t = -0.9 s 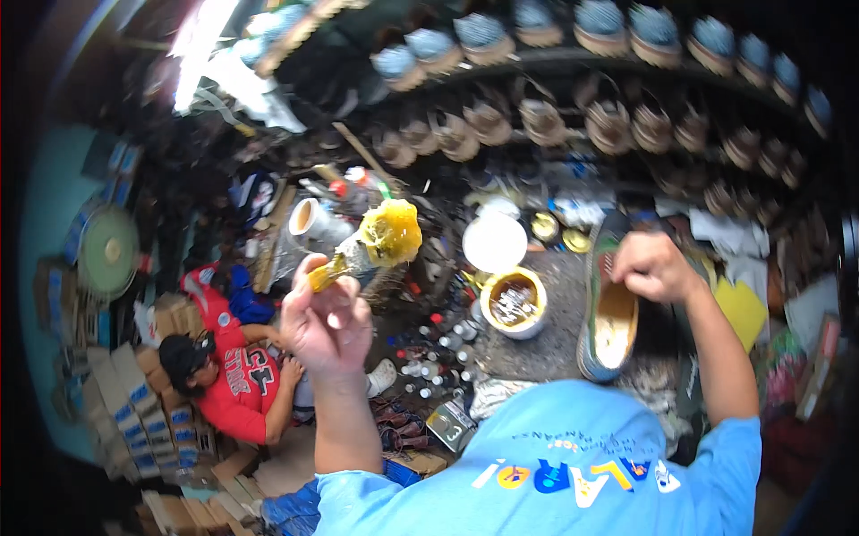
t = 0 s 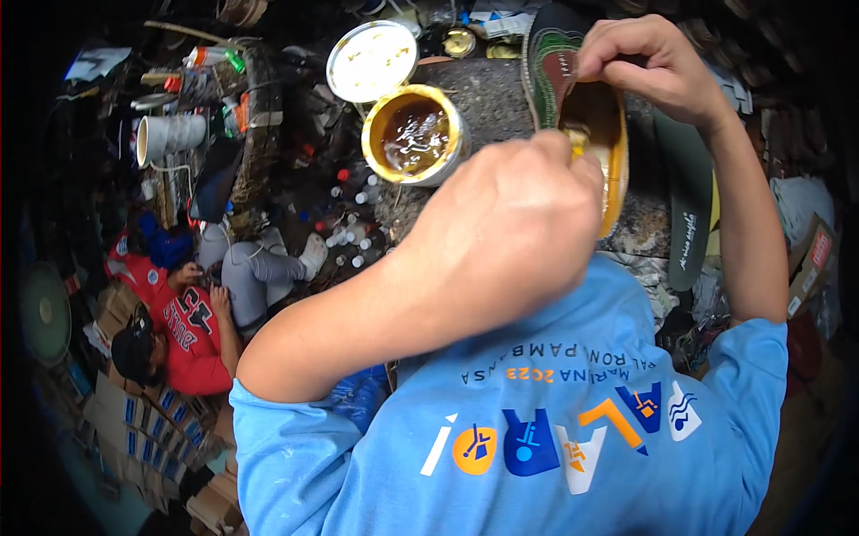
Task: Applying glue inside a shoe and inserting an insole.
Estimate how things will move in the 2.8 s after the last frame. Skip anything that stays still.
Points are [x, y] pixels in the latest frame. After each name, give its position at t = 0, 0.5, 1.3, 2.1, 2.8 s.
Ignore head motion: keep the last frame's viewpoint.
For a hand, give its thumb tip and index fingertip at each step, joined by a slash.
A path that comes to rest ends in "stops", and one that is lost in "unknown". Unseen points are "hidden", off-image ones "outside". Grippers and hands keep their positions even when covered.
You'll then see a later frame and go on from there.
green and brown shoe: [580, 114] [570, 89] [575, 104] [594, 142] [598, 142]
left hand: [557, 198]/[569, 168] [588, 158]/[587, 149] [581, 186]/[584, 159] [563, 142]/[561, 126] [553, 150]/[546, 132]
right hand: [608, 74]/[591, 76] [611, 77]/[596, 80] [589, 77]/[570, 77] [573, 71]/[553, 69] [569, 69]/[551, 70]

